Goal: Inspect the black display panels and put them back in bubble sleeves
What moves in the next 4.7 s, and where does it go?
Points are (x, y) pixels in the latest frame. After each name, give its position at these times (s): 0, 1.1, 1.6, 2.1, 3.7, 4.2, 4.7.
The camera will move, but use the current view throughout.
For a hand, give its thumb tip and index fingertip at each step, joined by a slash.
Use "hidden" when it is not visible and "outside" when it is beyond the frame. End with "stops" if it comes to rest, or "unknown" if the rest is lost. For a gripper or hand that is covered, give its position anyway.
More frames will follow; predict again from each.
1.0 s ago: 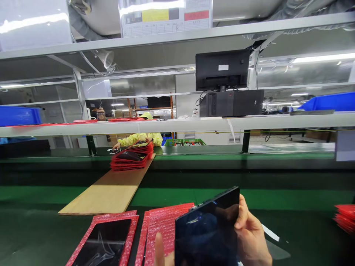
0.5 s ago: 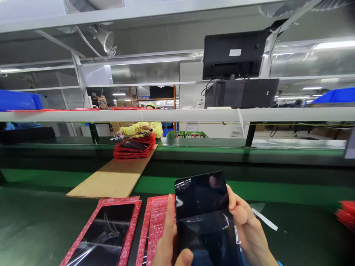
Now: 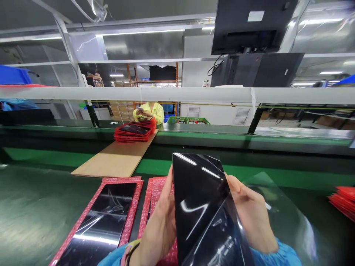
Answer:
black display panel: (206, 216) (205, 209) (211, 208) (203, 205) (203, 216) (208, 221) (174, 207)
left hand: (165, 190)/(173, 169) (187, 228)/(178, 168) (185, 212)/(179, 190) (176, 228)/(193, 230) unknown
right hand: (233, 187)/(243, 194) (228, 183)/(233, 188) (240, 200)/(250, 199) (245, 229)/(255, 237) (265, 220)/(255, 205) (259, 221)/(265, 208) (231, 199)/(227, 200)

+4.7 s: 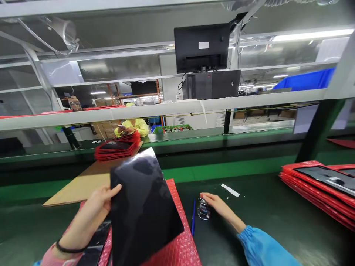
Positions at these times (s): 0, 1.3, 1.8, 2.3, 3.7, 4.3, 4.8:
black display panel: (143, 208) (153, 226) (152, 226) hidden hidden hidden hidden
red bubble sleeve with black panel: (95, 242) (95, 242) (90, 238) (140, 233) stops
white printed paper form: hidden hidden hidden hidden (150, 104) (193, 170) (259, 262)
clear pen with black grip: hidden hidden hidden hidden hidden (266, 124) outside
left hand: (126, 187)/(124, 190) (140, 208)/(140, 203) (92, 217)/(98, 204) (79, 183)/(76, 187) (137, 113)/(141, 106) (188, 198)/(196, 179) outside
right hand: (201, 193)/(199, 195) (182, 244)/(175, 222) (194, 217)/(190, 212) (195, 196)/(191, 194) (139, 97)/(138, 95) (238, 107)/(236, 109) outside

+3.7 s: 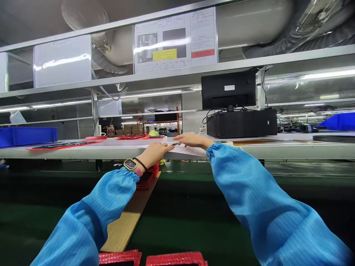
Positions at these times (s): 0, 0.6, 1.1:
white printed paper form: (183, 148) outside outside
left hand: (169, 157)/(173, 149) outside unknown
right hand: (173, 142)/(172, 139) (339, 196)/(329, 194) unknown

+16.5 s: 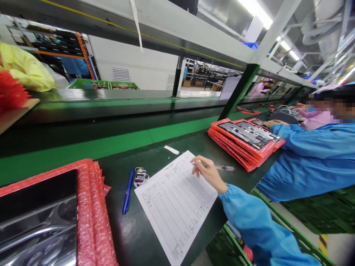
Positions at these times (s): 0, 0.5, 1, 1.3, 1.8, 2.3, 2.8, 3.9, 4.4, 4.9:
white printed paper form: (176, 203) (176, 203) (175, 214) (176, 201) (183, 222) (179, 211) (178, 212) (188, 193) (192, 186) (192, 186)
clear pen with black grip: (216, 167) (175, 159) (178, 189) (183, 212) (219, 184) (190, 210) (189, 214) (189, 205) (194, 174) (207, 187)
small white label strip: (172, 150) (167, 152) (157, 173) hidden hidden hidden hidden hidden hidden hidden
right hand: (191, 159)/(192, 165) (166, 153)/(168, 152) (163, 178)/(166, 175) (168, 202)/(171, 196) (206, 170)/(191, 176) (161, 224)/(175, 223) (168, 224)/(179, 225) (168, 208)/(176, 214) (175, 170)/(176, 177) (184, 180)/(191, 189)

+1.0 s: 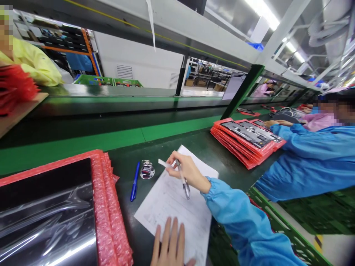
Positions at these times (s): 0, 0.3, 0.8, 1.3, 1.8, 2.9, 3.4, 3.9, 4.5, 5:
white printed paper form: (179, 203) (180, 192) (186, 211) (182, 201) (182, 201) (191, 186) (195, 179) stops
clear pen with black grip: (183, 180) (188, 201) (222, 176) (194, 199) (193, 204) (192, 195) (197, 168) (210, 179) (176, 204) (177, 206)
small white label strip: (164, 164) hidden hidden hidden hidden hidden hidden hidden (151, 223) (151, 222)
left hand: (188, 241)/(181, 221) (174, 223)/(172, 203) (188, 243)/(185, 225) (178, 238)/(178, 220) (183, 242)/(177, 220) unknown
right hand: (169, 170)/(172, 166) (173, 192)/(176, 186) (210, 163)/(195, 168) (167, 211)/(180, 210) (173, 211)/(183, 212) (172, 198)/(180, 203) (179, 164)/(180, 170) (189, 172)/(195, 181) (157, 216)/(169, 217) (160, 213)/(170, 214)

